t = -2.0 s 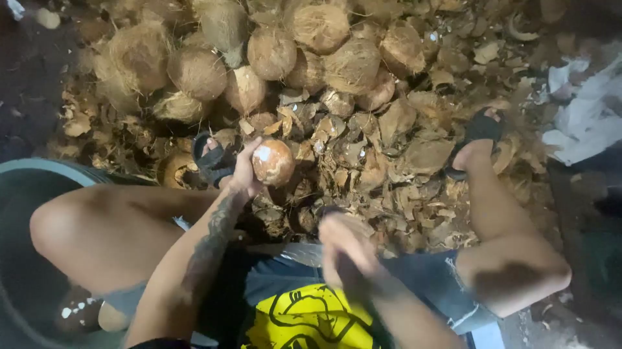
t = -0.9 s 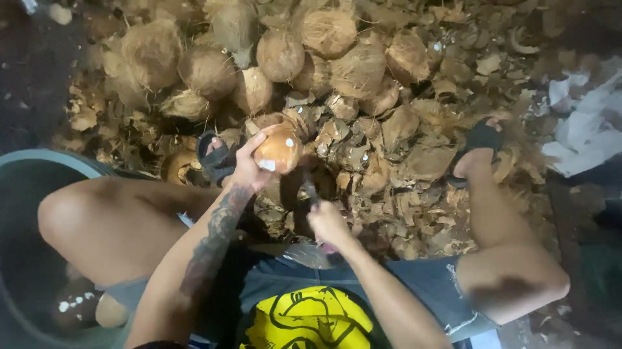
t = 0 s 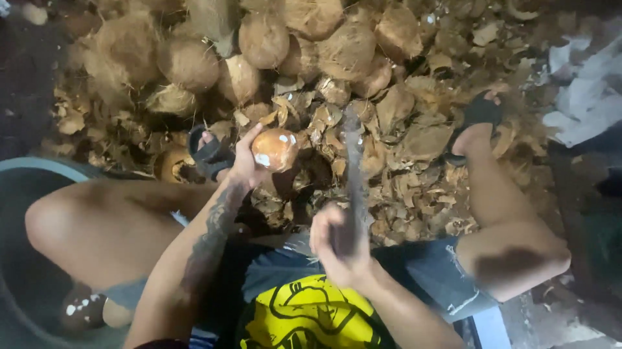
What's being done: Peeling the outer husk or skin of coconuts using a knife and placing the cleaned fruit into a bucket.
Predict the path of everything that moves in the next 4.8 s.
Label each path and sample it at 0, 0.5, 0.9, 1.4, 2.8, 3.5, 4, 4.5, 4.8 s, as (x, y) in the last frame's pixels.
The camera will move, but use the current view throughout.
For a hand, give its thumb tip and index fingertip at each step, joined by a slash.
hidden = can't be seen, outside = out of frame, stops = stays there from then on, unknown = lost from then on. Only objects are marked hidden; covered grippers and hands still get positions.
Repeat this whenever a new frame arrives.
orange-brown peeled coconut: (275, 150) (279, 152) (270, 163) (277, 153) (270, 145) (260, 144) (270, 149) (272, 160) (275, 158)
curved knife with pink handle: (352, 199) (314, 194) (359, 191) (311, 197) (301, 196) (341, 196) (320, 192) (302, 189) (297, 206)
left hand: (263, 130)/(277, 136) (262, 132)/(277, 131) (259, 138)/(273, 141) (268, 134)/(280, 136) (260, 128)/(272, 130) (239, 119)/(267, 121) (241, 117)/(279, 123) (256, 137)/(278, 144) (256, 135)/(278, 141)
right hand: (314, 232)/(315, 247) (307, 225)/(309, 222) (317, 216)/(327, 223) (309, 227)/(314, 220) (320, 218)/(325, 233) (303, 229)/(307, 220) (311, 207)/(319, 193) (291, 204)/(305, 193) (288, 221)/(304, 196)

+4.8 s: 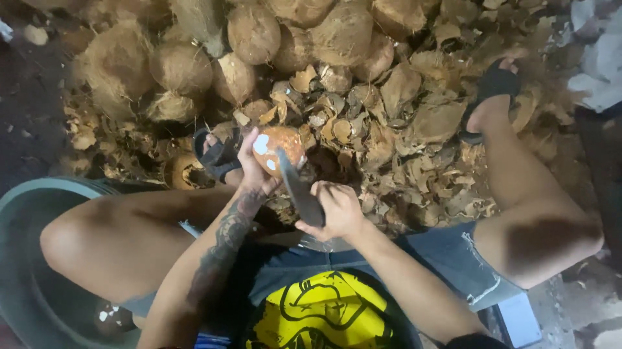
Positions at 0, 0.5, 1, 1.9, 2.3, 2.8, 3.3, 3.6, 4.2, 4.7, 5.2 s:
orange-brown peeled coconut: (278, 151) (276, 163) (275, 162) (305, 167) (296, 159) (302, 163) (278, 158) (287, 160) (292, 163) (278, 162) (275, 153)
curved knife with pink handle: (303, 199) (308, 178) (318, 179) (347, 168) (311, 183) (359, 160) (325, 158) (302, 177) (324, 146) (345, 139) (327, 141)
left hand: (256, 129)/(279, 133) (260, 138)/(288, 136) (256, 133)/(293, 129) (298, 149)/(303, 139) (284, 137)/(291, 142) (292, 144)/(302, 135) (264, 132)/(282, 139) (270, 129)/(294, 140) (290, 127)/(305, 149) (275, 128)/(290, 144) (264, 123)/(284, 135)
right hand: (295, 215)/(310, 188) (303, 196)/(314, 186) (309, 195)/(316, 193) (332, 160)/(333, 177) (307, 201)/(323, 182) (342, 156)/(350, 162) (322, 174)/(326, 146) (300, 189)/(303, 151) (321, 156)/(327, 135) (348, 125)/(351, 120) (327, 145)/(345, 131)

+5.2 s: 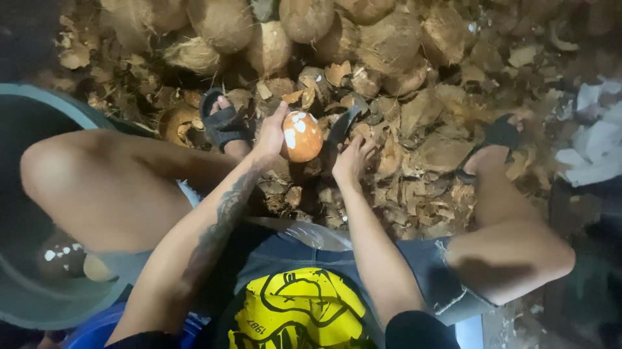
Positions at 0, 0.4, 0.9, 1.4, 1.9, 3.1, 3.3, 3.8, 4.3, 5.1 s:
orange-brown peeled coconut: (301, 137) (295, 105) outside (13, 223) (28, 212) (15, 216) stops
curved knife with pink handle: (339, 139) (332, 166) stops
left hand: (294, 102)/(307, 121) (259, 63)/(292, 81) outside (51, 228)/(11, 214) (58, 216)/(13, 200) (143, 118)/(153, 49) (266, 114)/(291, 68) (240, 96)/(240, 64) (240, 87)/(236, 59) (277, 98)/(287, 68)
right hand: (338, 143)/(359, 134) (276, 114)/(299, 87) outside (117, 205)/(121, 194) (105, 203)/(118, 189) outside (454, 79)/(442, 86) (367, 164)/(385, 142) (364, 167)/(386, 131) (406, 140)/(442, 121)

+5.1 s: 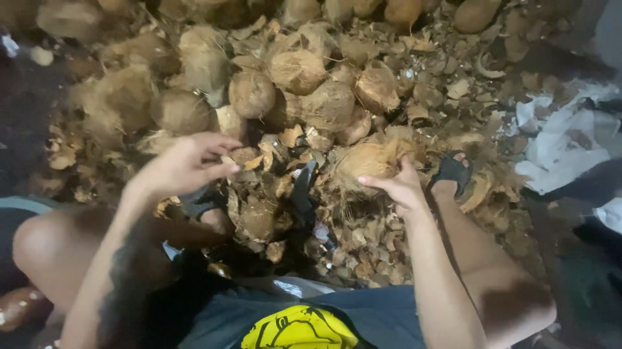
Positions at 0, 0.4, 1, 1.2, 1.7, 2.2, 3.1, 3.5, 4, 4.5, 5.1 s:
hairy brown coconut: (374, 167) (325, 185) (285, 186) (272, 201) (271, 208) (266, 204) (268, 199) (276, 196) (284, 197) (277, 195) (276, 207)
left hand: (234, 172)/(241, 145) (285, 194)/(278, 147) (278, 196)/(269, 181) (271, 201)/(268, 188) (271, 208)/(271, 186) (265, 208)/(267, 188) (242, 225)/(252, 184) (260, 210)/(276, 170) (268, 205)/(290, 167) (269, 205)/(279, 173) (265, 214)/(266, 206)
right hand: (363, 183)/(394, 160) (343, 167)/(331, 175) (334, 182)/(333, 183) (297, 191)/(291, 179) (282, 200)/(278, 191) (325, 182)/(331, 180) (293, 199)/(295, 190) (423, 168)/(435, 155) (516, 209)/(530, 206) (463, 209)/(462, 215) (374, 133)/(368, 113)

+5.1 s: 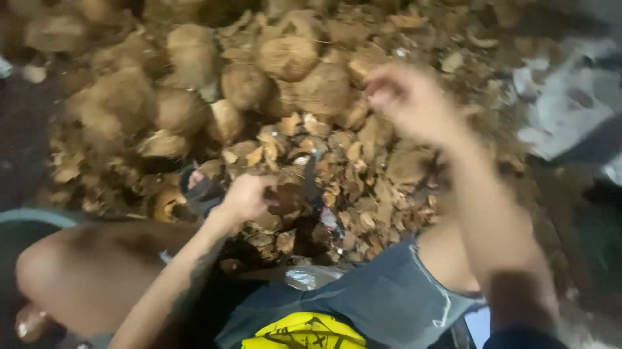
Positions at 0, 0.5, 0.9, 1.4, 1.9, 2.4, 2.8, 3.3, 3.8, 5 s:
left hand: (275, 202)/(274, 194) (284, 195)/(282, 178) (284, 210)/(275, 161) (297, 221)/(283, 180) (289, 206)/(270, 177) (292, 206)/(270, 178) (290, 200)/(266, 175) (297, 208)/(270, 182) (297, 219)/(273, 180) (280, 176)/(276, 174)
right hand: (376, 103)/(368, 84) (282, 211)/(279, 167) (278, 200)/(277, 167) (281, 198)/(280, 177) (290, 186)/(273, 174) (289, 193)/(299, 193) (292, 142)/(297, 152) (280, 188)/(295, 183) (296, 161)/(298, 162) (287, 181)/(293, 173)

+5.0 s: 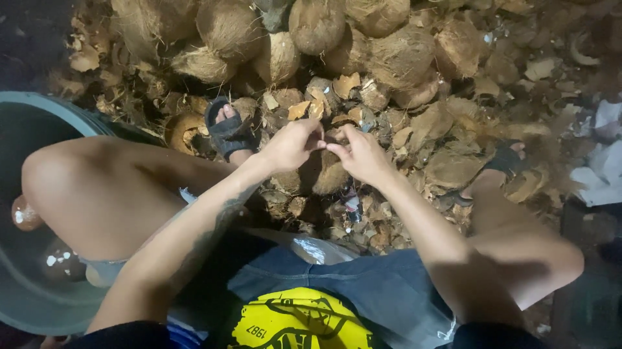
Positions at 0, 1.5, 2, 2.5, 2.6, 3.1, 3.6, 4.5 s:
right hand: (330, 153)/(338, 146) (360, 119)/(365, 116) (329, 146)/(331, 144) (340, 139)/(344, 141) (340, 139)/(344, 142) (327, 148)/(331, 160) (341, 136)/(350, 148) (368, 122)/(364, 127)

